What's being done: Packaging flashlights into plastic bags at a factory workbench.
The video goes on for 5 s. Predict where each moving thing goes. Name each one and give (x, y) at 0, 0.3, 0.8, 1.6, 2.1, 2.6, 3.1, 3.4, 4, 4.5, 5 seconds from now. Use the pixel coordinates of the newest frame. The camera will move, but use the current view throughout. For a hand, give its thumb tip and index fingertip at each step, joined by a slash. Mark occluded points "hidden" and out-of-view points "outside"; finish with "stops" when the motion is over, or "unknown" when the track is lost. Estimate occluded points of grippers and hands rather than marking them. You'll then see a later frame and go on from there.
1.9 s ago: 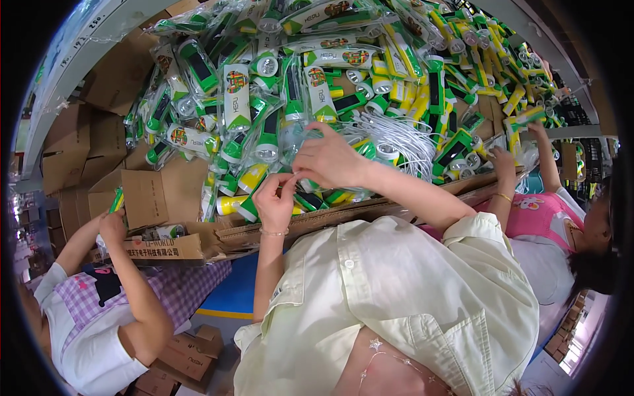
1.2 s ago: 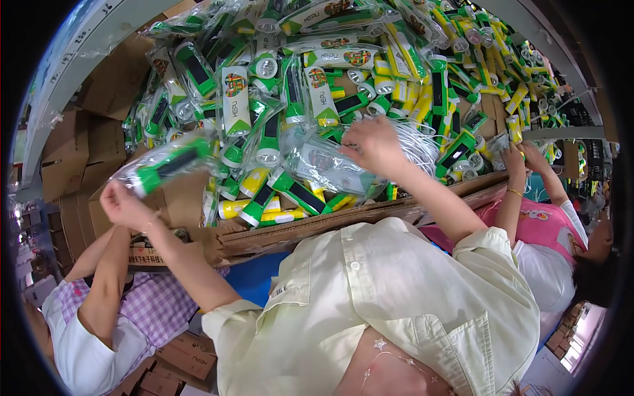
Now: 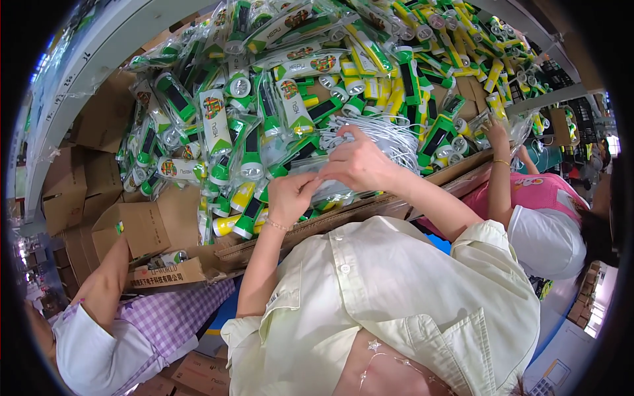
clear printed plastic bag: (325, 180) (319, 178) (309, 190) (317, 182) (323, 164) (322, 165) (310, 170) (311, 164) (312, 165) (313, 163) (238, 165)
green and yellow flashlight: hidden hidden hidden (309, 185) (323, 163) (322, 163) (310, 170) (311, 165) (315, 163) (315, 160) (240, 164)
white USB cable: hidden hidden hidden hidden hidden hidden (272, 192) (300, 154) hidden hidden hidden
left hand: (318, 181)/(316, 176) (297, 192)/(293, 187) (252, 197)/(248, 191) (285, 179)/(282, 177) (284, 181)/(282, 177) (279, 181)/(278, 181) (277, 178)/(280, 178) (275, 178)/(276, 178) (274, 185)/(270, 178) (272, 180)/(270, 176) (170, 192)/(173, 193)
right hand: (332, 175)/(328, 173) (351, 181)/(342, 180) (388, 102)/(392, 99) (321, 182)/(305, 165) (329, 170)/(318, 160) (390, 102)/(389, 100) (302, 167)/(297, 166) (339, 147)/(338, 142) (278, 183)/(271, 171) (276, 172)/(267, 167) (295, 125)/(294, 120)

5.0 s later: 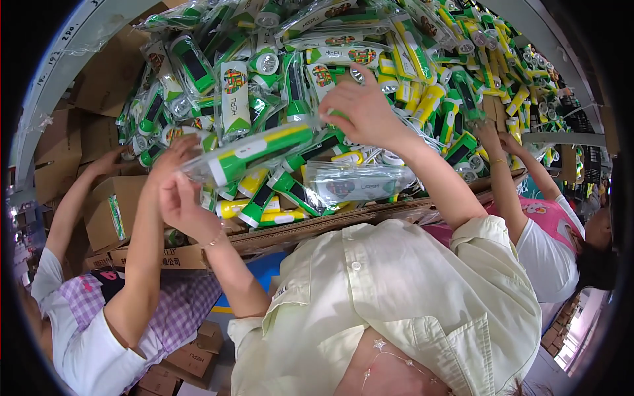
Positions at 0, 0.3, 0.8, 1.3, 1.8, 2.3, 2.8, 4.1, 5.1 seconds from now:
clear printed plastic bag: (256, 150) (157, 140) hidden hidden hidden hidden hidden hidden hidden
green and yellow flashlight: (260, 150) (162, 142) hidden hidden hidden hidden hidden hidden hidden
clear printed plastic bag: (357, 183) (357, 183) (357, 183) (349, 180) (364, 194) (391, 192) (378, 182) (371, 177) (356, 171)
green and yellow flashlight: hidden hidden hidden hidden hidden hidden hidden (366, 181) (330, 170)
left hand: (176, 174)/(179, 175) (100, 166)/(103, 166) (250, 121)/(246, 108) (337, 158)/(333, 155) (325, 154)/(320, 156) (358, 172)/(355, 165) (317, 177)/(311, 173) (315, 169)/(312, 182) (294, 174)/(298, 185)
right hand: (327, 118)/(327, 112) (349, 171)/(352, 160) (363, 173)/(362, 164) (356, 168)/(355, 158) (375, 187)/(378, 184) (368, 169)/(369, 166) (374, 180)/(369, 178) (367, 188)/(358, 160) (403, 120)/(405, 119)

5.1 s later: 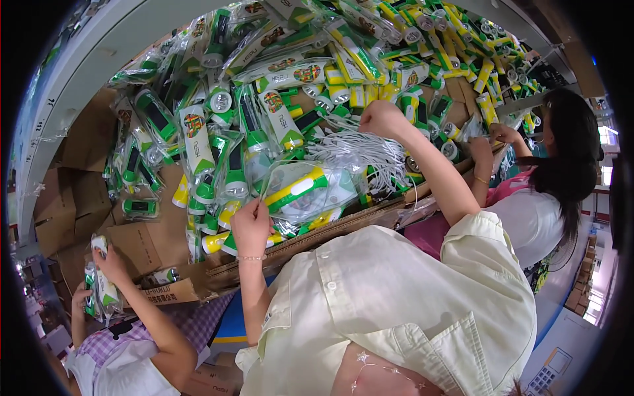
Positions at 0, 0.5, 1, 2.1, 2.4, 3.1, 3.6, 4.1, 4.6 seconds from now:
clear printed plastic bag: (302, 190) (301, 185) (289, 186) (288, 195) (199, 187) hidden hidden hidden hidden
green and yellow flashlight: (295, 190) (294, 186) (286, 189) (284, 196) (194, 191) hidden hidden hidden hidden
white USB cable: (347, 123) (252, 50) (255, 193) hidden hidden hidden hidden hidden hidden
clear printed plastic bag: hidden hidden hidden hidden (308, 194) (293, 187) (303, 185) (300, 177) (288, 180)
left hand: (262, 201)/(268, 210) (264, 194)/(270, 202) (259, 194)/(267, 197) (245, 204)/(247, 203) (135, 230)/(136, 228) (231, 174)/(224, 159) (292, 219)/(293, 183) (296, 206)/(294, 209) (274, 206)/(270, 199)
right hand: (361, 125)/(364, 123) (329, 104)/(317, 89) (295, 176)/(293, 177) (264, 196)/(266, 189) (282, 150)/(281, 139) (315, 173)/(309, 167) (318, 194)/(316, 186) (308, 206)/(308, 202) (316, 203)/(316, 196)

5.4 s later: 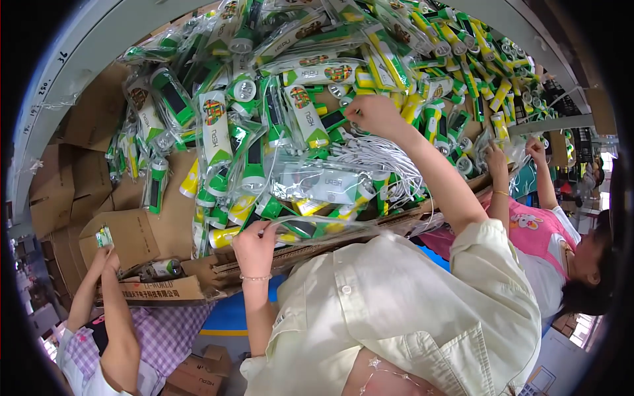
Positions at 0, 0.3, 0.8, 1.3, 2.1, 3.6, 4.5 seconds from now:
clear printed plastic bag: (322, 230) (331, 227) (325, 187) (311, 191) (324, 198) (324, 191) hidden
green and yellow flashlight: (334, 119) (333, 121) (377, 101) (317, 202) (334, 191) (328, 187) hidden
left hand: (271, 224)/(269, 225) (280, 224)/(278, 223) (289, 201)/(287, 213) (292, 202)/(294, 197) (295, 212)/(297, 213) (275, 211)/(275, 207) (151, 186)/(138, 180)
right hand: (352, 123)/(349, 116) (344, 126)/(334, 115) (393, 132)/(393, 115) (340, 199)/(323, 182) (251, 205)/(251, 203) (285, 212)/(284, 203) (327, 170)/(327, 163)

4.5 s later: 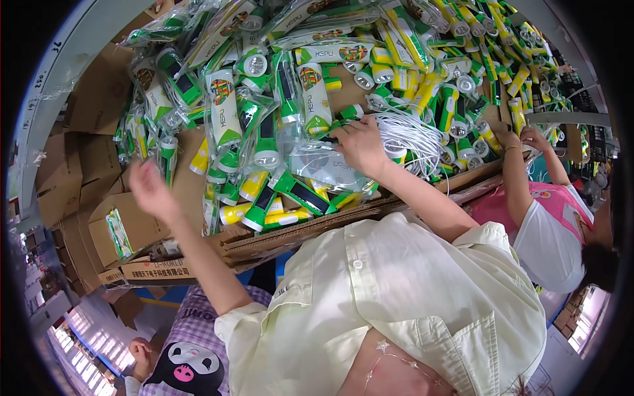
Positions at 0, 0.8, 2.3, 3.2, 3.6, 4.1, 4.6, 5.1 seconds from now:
clear printed plastic bag: (327, 166) (352, 157) (331, 178) (324, 166) (329, 208) (317, 214) (329, 208) (308, 160)
bagged flashlight with white label: (314, 97) (314, 97) (314, 97) (314, 97) (283, 114) hidden hidden hidden
bagged flashlight with white label: (224, 107) (224, 107) (224, 107) (224, 107) (207, 116) hidden hidden hidden
left hand: (158, 168)/(145, 163) (340, 166)/(339, 154) (312, 192)/(309, 191) (261, 196)/(260, 199) (273, 205)/(273, 208) (267, 213)/(267, 213) (279, 209)/(276, 202) (268, 167)/(264, 167)
right hand: (339, 147)/(339, 139) (371, 166)/(371, 164) (358, 179)/(349, 179) (350, 116)/(348, 106) (258, 117)/(284, 86) (190, 188)/(193, 155) (287, 112)/(278, 97) outside

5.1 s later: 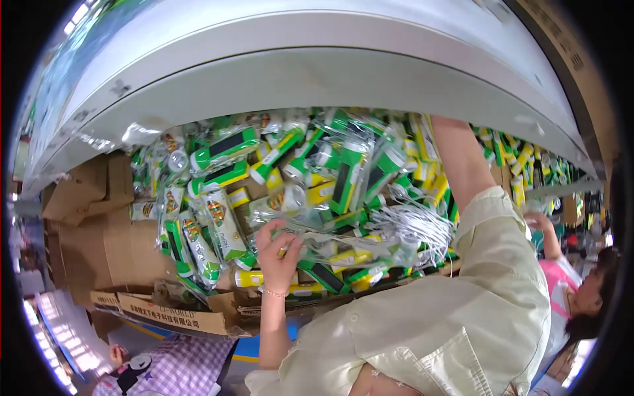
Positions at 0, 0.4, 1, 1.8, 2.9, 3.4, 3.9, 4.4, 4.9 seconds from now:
clear printed plastic bag: (332, 236) (356, 124) (178, 159) (414, 212) (98, 252) (158, 210) (220, 244) (340, 248) (368, 253)
green and yellow flashlight: hidden hidden hidden hidden hidden hidden hidden (443, 126) (440, 157)
left hand: (297, 239)/(293, 238) (312, 121)/(309, 116) (165, 182)/(160, 172) (385, 185)/(391, 185) (100, 266)/(92, 255) (152, 240)/(150, 234) (178, 257)/(178, 248) (301, 257)/(301, 260) (330, 252)/(322, 254)
right hand: (402, 73)/(402, 61) (369, 98)/(366, 84) (212, 141)/(213, 114) (444, 134)/(450, 122) (161, 216)/(170, 172) (357, 168)/(362, 137) (259, 207)/(267, 167) (405, 153)/(421, 140) (422, 178)/(422, 161)

